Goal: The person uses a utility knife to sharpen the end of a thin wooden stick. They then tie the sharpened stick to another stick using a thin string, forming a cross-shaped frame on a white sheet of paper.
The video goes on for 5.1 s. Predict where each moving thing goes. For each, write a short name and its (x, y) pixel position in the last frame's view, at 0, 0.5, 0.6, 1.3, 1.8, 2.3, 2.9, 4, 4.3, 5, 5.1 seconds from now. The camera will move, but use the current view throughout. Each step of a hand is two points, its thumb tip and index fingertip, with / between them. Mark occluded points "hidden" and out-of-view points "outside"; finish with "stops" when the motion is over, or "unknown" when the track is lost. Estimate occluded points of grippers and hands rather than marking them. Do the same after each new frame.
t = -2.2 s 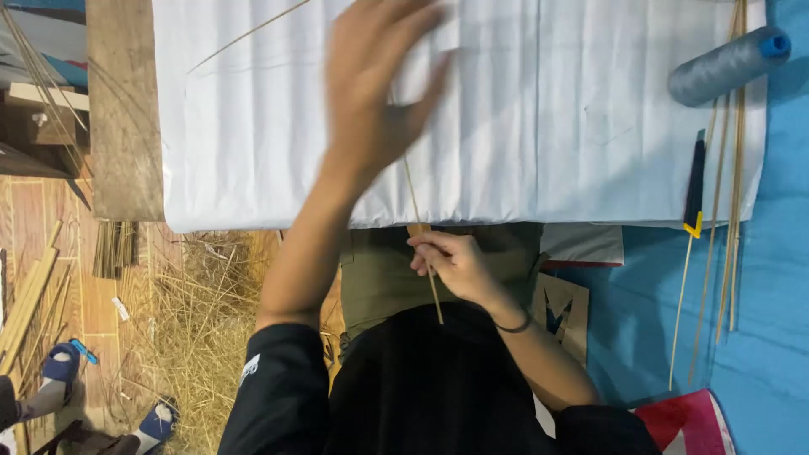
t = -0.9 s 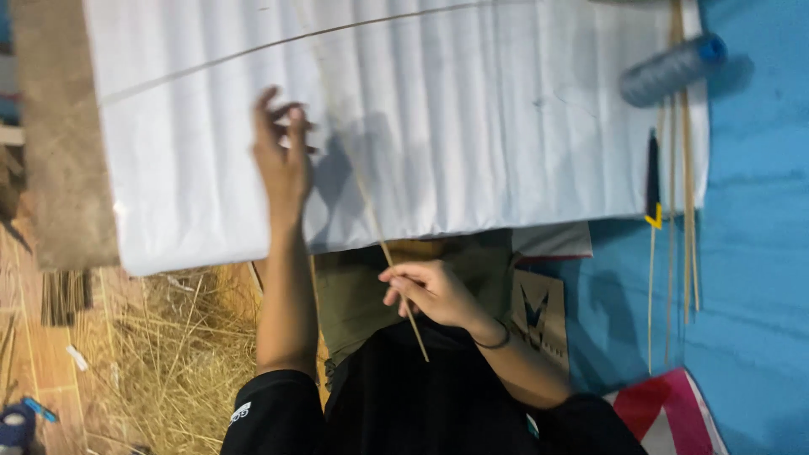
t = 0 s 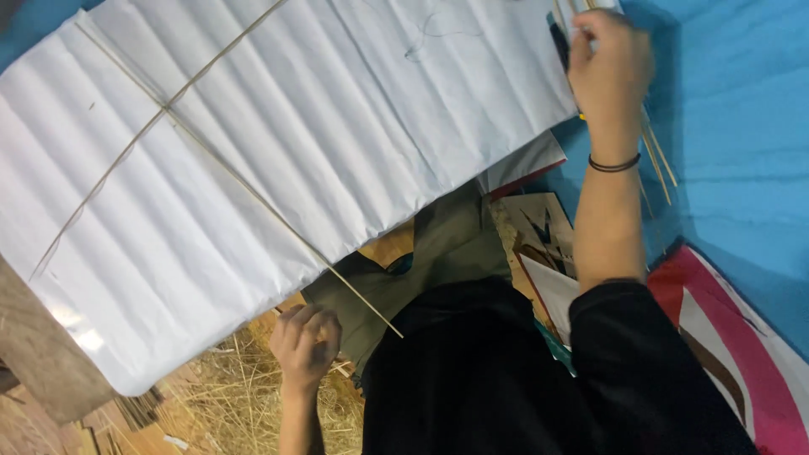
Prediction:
cross-shaped wooden stick frame: (227, 167) (236, 184) (231, 180) (200, 264) (214, 246) (223, 222) (232, 197) (240, 209) (248, 201) stops
black and yellow utility knife: (560, 48) (560, 48) (579, 54) (517, 192) (459, 195) (432, 180) (427, 183) (427, 181) (425, 178) stops
left hand: (325, 308)/(327, 314) (393, 334)/(383, 305) (401, 325)/(383, 308) (389, 203)/(376, 211) (410, 169)/(409, 167) (391, 161)/(399, 156) (395, 170)/(398, 173) (405, 163)/(401, 160) (402, 163)/(403, 161) (400, 158)/(402, 159) (400, 157)/(402, 156)
right hand: (581, 31)/(574, 21) (577, 60)/(581, 53) (592, 67)/(598, 63) (527, 170)/(526, 152) (466, 183)/(435, 193) (442, 179)/(412, 199) (434, 184)/(409, 216) (445, 175)/(439, 211) (443, 173)/(438, 209) stops

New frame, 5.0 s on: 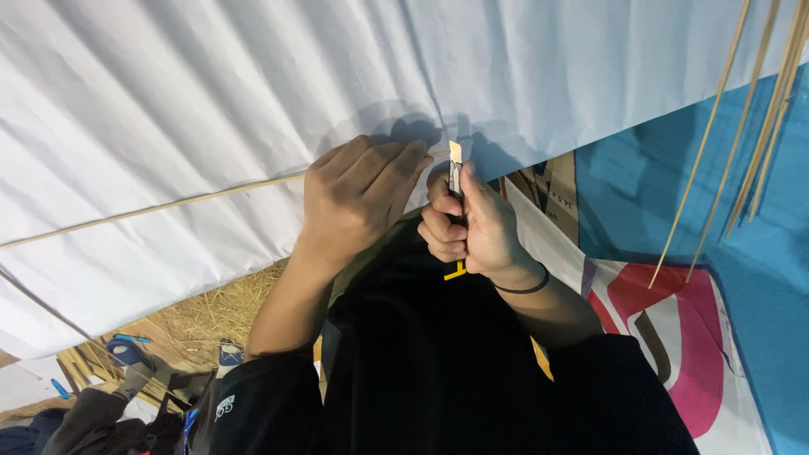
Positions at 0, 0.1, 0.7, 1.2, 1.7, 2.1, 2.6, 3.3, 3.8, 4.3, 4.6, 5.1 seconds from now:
cross-shaped wooden stick frame: (139, 211) (138, 213) (136, 216) (184, 206) (166, 200) (162, 200) (160, 204) (168, 205) (166, 202) (166, 205) (173, 204) (174, 204)

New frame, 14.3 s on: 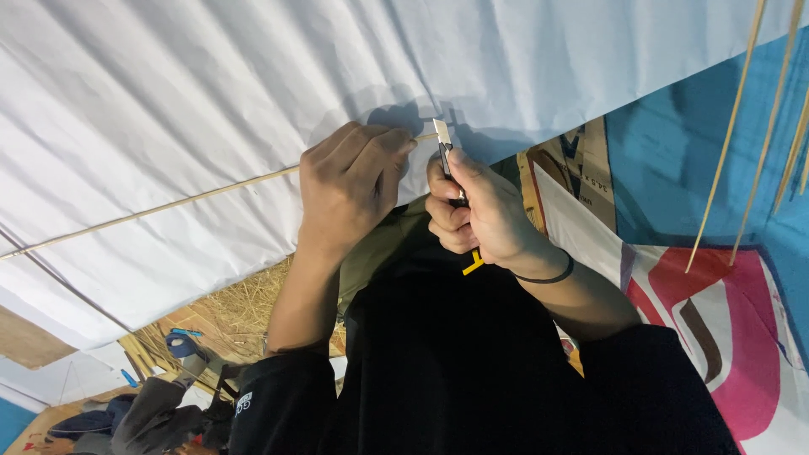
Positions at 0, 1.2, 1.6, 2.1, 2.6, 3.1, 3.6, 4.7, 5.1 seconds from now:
cross-shaped wooden stick frame: (147, 211) (164, 222) (166, 222) (167, 221) (159, 221) (159, 218) (156, 216) (150, 213) (150, 213)
left hand: (409, 134)/(405, 143) (407, 133)/(404, 143) (407, 133)/(406, 144) (410, 135)/(409, 145) (408, 135)/(406, 149) (410, 134)/(400, 159) (412, 135)/(405, 153) (406, 131)/(407, 150) (405, 135)/(407, 147)

